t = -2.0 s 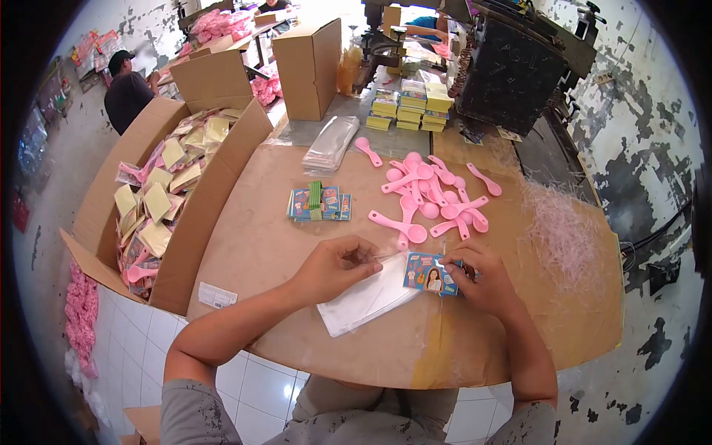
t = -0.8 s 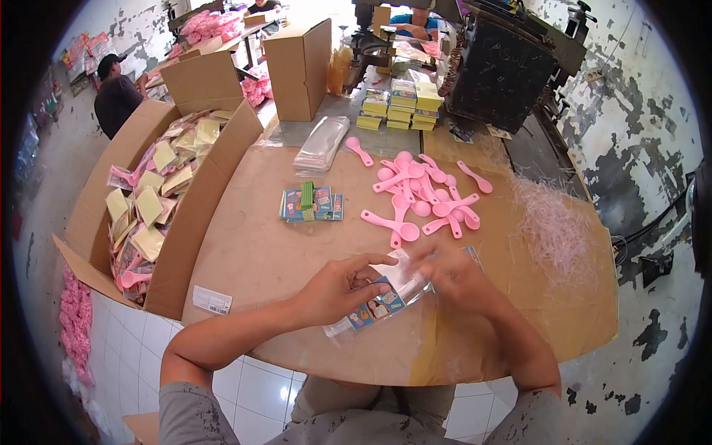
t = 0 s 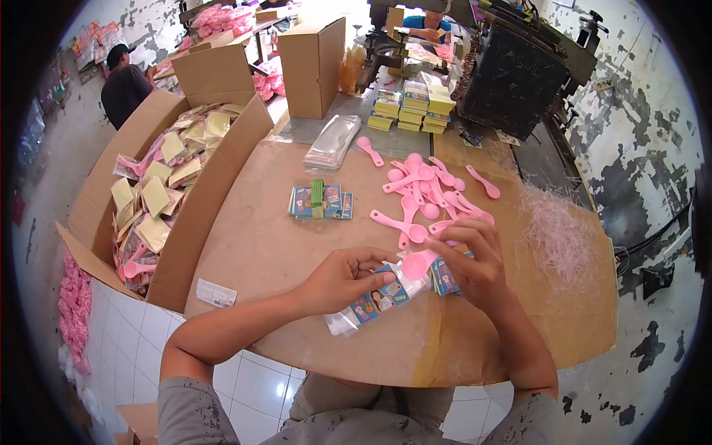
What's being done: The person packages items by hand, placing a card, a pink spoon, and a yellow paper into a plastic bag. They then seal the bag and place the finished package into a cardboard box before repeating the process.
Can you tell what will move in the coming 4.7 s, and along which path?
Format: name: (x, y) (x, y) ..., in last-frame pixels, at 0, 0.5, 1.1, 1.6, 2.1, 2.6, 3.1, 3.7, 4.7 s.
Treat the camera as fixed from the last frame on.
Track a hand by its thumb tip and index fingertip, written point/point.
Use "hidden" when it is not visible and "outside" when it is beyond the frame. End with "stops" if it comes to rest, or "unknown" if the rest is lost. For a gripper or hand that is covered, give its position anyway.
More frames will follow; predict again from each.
blue picture card with yellow back: (376, 298) (356, 317) (365, 321) (375, 326) (372, 330) (373, 339) (369, 339) (384, 310) (399, 300)
clear plastic bag: (378, 295) (376, 296) (403, 288) (383, 303) (379, 311) (382, 316) (377, 317) (386, 298) (401, 291)
pink plastic spoon: (428, 258) (378, 300) (403, 293) (384, 300) (387, 303) hidden hidden (383, 284) (398, 277)
left hand: (391, 278)/(401, 263) (390, 279)/(403, 271) (390, 315)/(415, 271) (385, 290)/(398, 250) (387, 294)/(405, 256) (389, 302)/(407, 259) (390, 302)/(409, 260) (386, 269)/(399, 245) (384, 274)/(396, 264)
right hand: (443, 260)/(431, 243) (421, 277)/(417, 257) (432, 282)/(419, 266) (413, 261)/(410, 244) (475, 248)/(473, 242) (418, 275)/(417, 262) (444, 260)/(448, 248) (572, 236)/(572, 219) (428, 269)/(420, 266)

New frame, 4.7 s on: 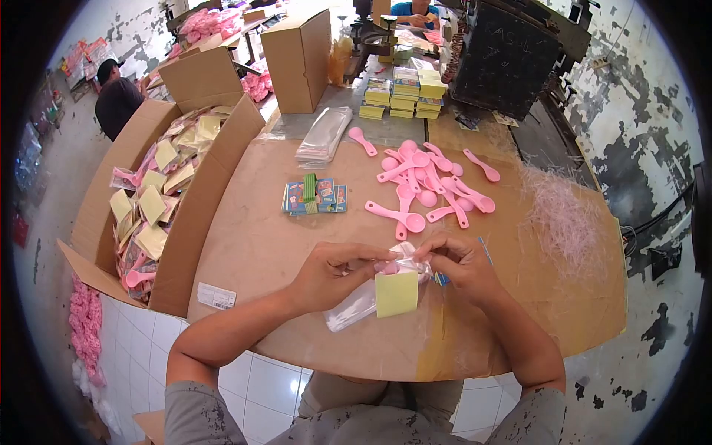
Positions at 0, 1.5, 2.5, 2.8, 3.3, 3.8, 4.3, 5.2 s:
blue picture card with yellow back: (396, 294) (271, 117) hidden hidden hidden hidden hidden hidden
clear plastic bag: (397, 284) (268, 119) hidden hidden hidden hidden hidden hidden
pink plastic spoon: (392, 269) (240, 142) hidden hidden hidden hidden hidden hidden
blue picture card with yellow back: (458, 267) (451, 264) (444, 265) (416, 285) (436, 243) (429, 251) (424, 252) (416, 270)
left hand: (378, 267)/(391, 256) (257, 165)/(272, 147) (373, 264)/(374, 251) (372, 251)/(374, 244) (380, 264)/(382, 237) (381, 270)/(387, 245) (384, 272)/(387, 244) (381, 269)/(383, 239)
right hand: (425, 260)/(416, 256) (445, 249)/(441, 233) (456, 261)/(453, 250) (429, 277)/(418, 266) (452, 238)/(448, 220) (445, 244)/(443, 229) (443, 245)/(441, 231) (435, 258)/(431, 246)

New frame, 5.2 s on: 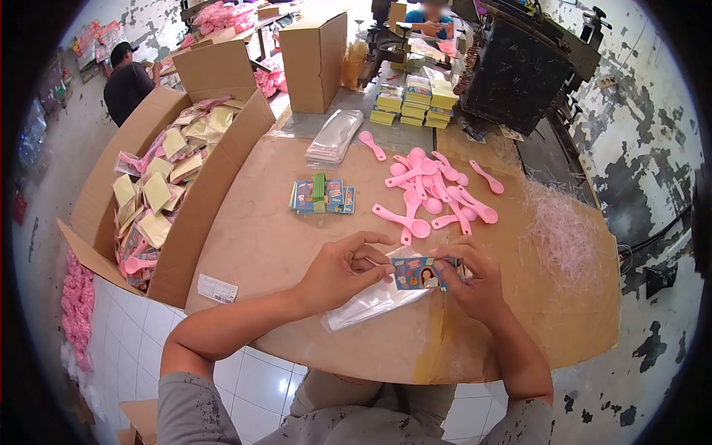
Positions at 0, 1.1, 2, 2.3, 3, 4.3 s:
blue picture card with yellow back: (423, 274) (433, 258) (382, 289) (379, 297) (367, 279) (373, 291)
clear plastic bag: (376, 289) (379, 290) (379, 291) (372, 295) (363, 278) (367, 295)
pink plastic spoon: (404, 221) (404, 221) (404, 221) (404, 221) (421, 224) (371, 307)
left hand: (387, 271)/(390, 242) (386, 269)/(389, 239) (391, 275)/(394, 243) (391, 282)/(401, 256) (381, 260)/(388, 231) (387, 274)/(402, 256)
right hand: (440, 263)/(437, 251) (447, 255)/(449, 243) (408, 292)/(410, 272) (413, 283)/(408, 269) (421, 220)/(423, 187) (417, 273)/(408, 265)

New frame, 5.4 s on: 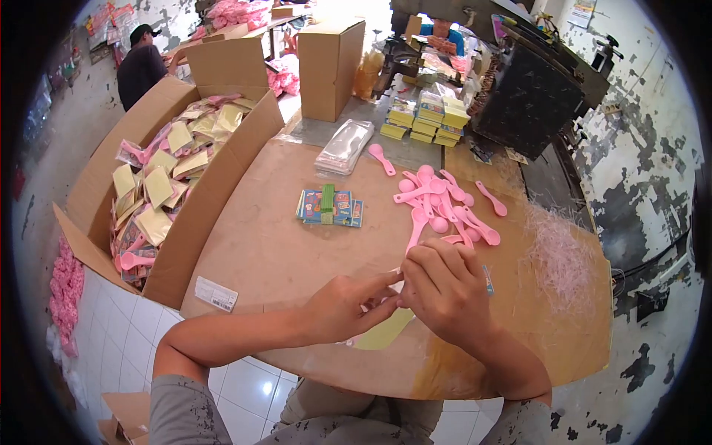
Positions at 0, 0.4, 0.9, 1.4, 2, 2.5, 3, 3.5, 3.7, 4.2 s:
blue picture card with yellow back: (382, 328) (396, 313) (403, 311) (403, 304) (408, 299) (403, 299) (405, 297) (414, 286) (402, 257) hidden
clear plastic bag: (385, 316) (397, 297) (403, 300) (402, 296) (409, 295) (403, 298) (405, 297) (414, 290) (402, 261) hidden
pink plastic spoon: hidden hidden hidden (397, 330) (399, 326) (393, 328) (394, 327) (410, 325) (394, 301) hidden
left hand: (392, 301)/(403, 270) (393, 279)/(407, 259) (395, 275)/(402, 247) (389, 267)/(393, 242) (389, 275)/(396, 265) (388, 273)/(394, 267) (388, 271)/(396, 265) (389, 285)/(402, 260) (362, 243)/(371, 226) (381, 266)/(380, 237)
right hand: (411, 281)/(412, 263) (572, 255)/(568, 247) (503, 282)/(500, 258) (414, 291)/(410, 267) (429, 278)/(422, 272) (427, 280)/(419, 274) (427, 278)/(421, 266) (439, 292)/(430, 277) (447, 293)/(436, 279) (479, 285)/(478, 264)

